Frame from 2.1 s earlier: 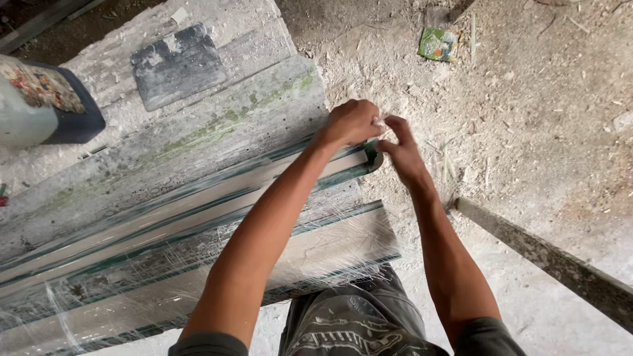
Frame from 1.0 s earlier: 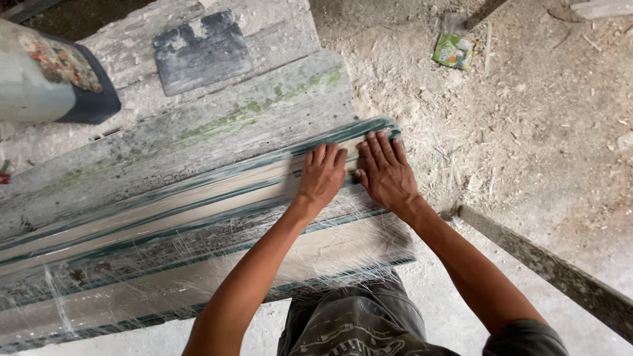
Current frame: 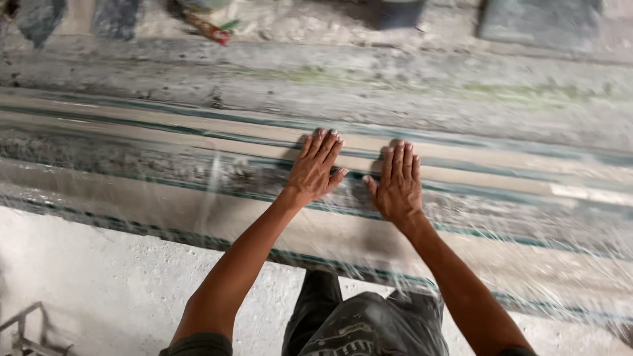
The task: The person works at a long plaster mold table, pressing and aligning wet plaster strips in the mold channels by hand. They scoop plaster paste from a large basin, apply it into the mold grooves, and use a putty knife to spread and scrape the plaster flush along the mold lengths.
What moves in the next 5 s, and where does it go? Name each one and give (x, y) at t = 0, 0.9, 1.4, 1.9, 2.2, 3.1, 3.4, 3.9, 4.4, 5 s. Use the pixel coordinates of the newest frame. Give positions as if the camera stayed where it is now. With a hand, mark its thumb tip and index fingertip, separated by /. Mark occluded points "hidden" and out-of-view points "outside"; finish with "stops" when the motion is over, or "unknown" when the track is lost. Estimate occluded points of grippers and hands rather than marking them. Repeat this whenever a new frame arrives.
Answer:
thin white fiber strand: hidden (232, 152) (224, 161) (321, 210) (414, 199) (571, 181) (624, 199) outside outside (614, 200)
left hand: (342, 171)/(336, 140) (235, 167)/(229, 168) (216, 148)/(217, 157) (228, 133)/(236, 145) (223, 119)/(235, 125) (437, 192)/(423, 162) (453, 198)/(436, 165) (597, 233)/(582, 195) outside (624, 202)/(615, 195)
right hand: (364, 177)/(388, 148) (258, 160)/(273, 134) (253, 161)/(240, 156) (391, 263)/(404, 271) (569, 253)/(585, 263) (594, 185)/(581, 183) (631, 201)/(628, 201) outside outside (615, 205)/(606, 203)

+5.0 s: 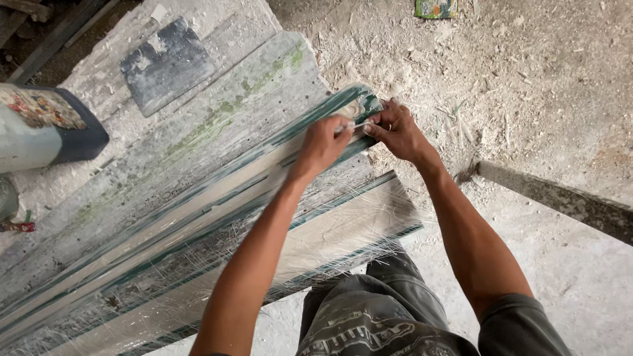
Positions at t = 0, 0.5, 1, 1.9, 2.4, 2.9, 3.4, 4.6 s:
left hand: (353, 130)/(351, 125) (341, 151)/(345, 141) (322, 182)/(307, 156) (167, 244)/(153, 229) (94, 277)/(80, 266) (44, 312)/(35, 299) outside outside
right hand: (366, 128)/(366, 128) (373, 119)/(382, 108) (337, 165)/(344, 130) (176, 243)/(177, 212) (95, 279)/(92, 252) (38, 305)/(31, 282) outside outside

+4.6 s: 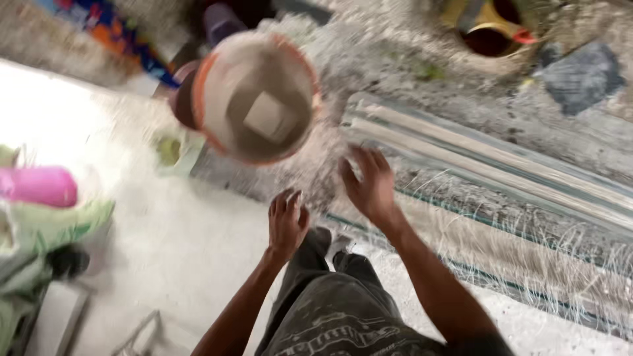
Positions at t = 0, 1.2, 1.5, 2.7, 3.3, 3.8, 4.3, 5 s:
white plastic scoop: (265, 115) (266, 106) (274, 100) (411, 193) (594, 263) outside outside outside
left hand: (305, 207)/(300, 191) (218, 223)/(210, 208) (215, 237)/(204, 224) (394, 271)/(370, 251) (539, 299)/(506, 276) outside/(624, 308) outside outside
right hand: (343, 160)/(347, 147) (275, 104)/(285, 89) (293, 97)/(290, 73) (404, 194)/(425, 167) (584, 256)/(615, 234) outside outside outside

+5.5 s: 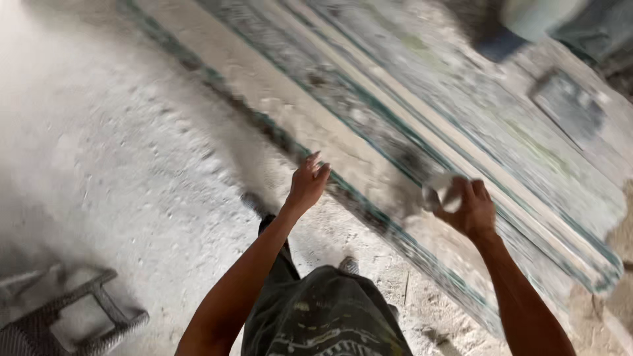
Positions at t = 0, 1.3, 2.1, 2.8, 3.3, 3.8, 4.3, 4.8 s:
white plastic scoop: (442, 193) outside outside outside outside outside stops
left hand: (329, 165)/(320, 149) outside outside outside outside outside outside outside
right hand: (435, 212)/(462, 179) outside outside outside outside outside outside outside

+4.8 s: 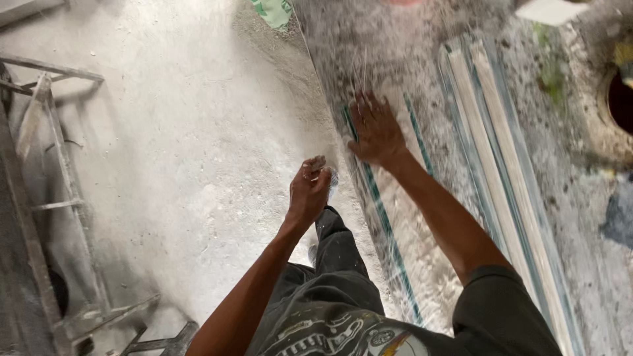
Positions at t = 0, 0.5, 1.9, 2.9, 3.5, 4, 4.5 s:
left hand: (327, 170)/(321, 158) (361, 285)/(355, 267) outside outside outside outside outside/(473, 354)
right hand: (348, 145)/(356, 104) (394, 249)/(400, 213) outside outside outside outside outside

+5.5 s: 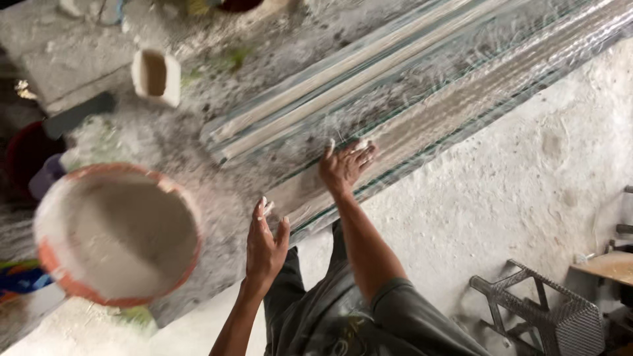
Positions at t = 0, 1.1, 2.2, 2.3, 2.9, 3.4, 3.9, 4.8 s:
left hand: (286, 220)/(262, 199) (268, 236)/(240, 235) (307, 225)/(283, 233) (303, 223)/(279, 232) (298, 238)/(276, 247) (292, 234)/(268, 239) (265, 198)/(252, 192) (295, 31)/(279, 23)
right hand: (331, 141)/(365, 136) (291, 195)/(279, 185) (330, 139)/(338, 138) (293, 150)/(307, 149) (255, 208)/(239, 184) (400, 105)/(398, 89) (305, 157)/(311, 159) (348, 156)/(351, 153)

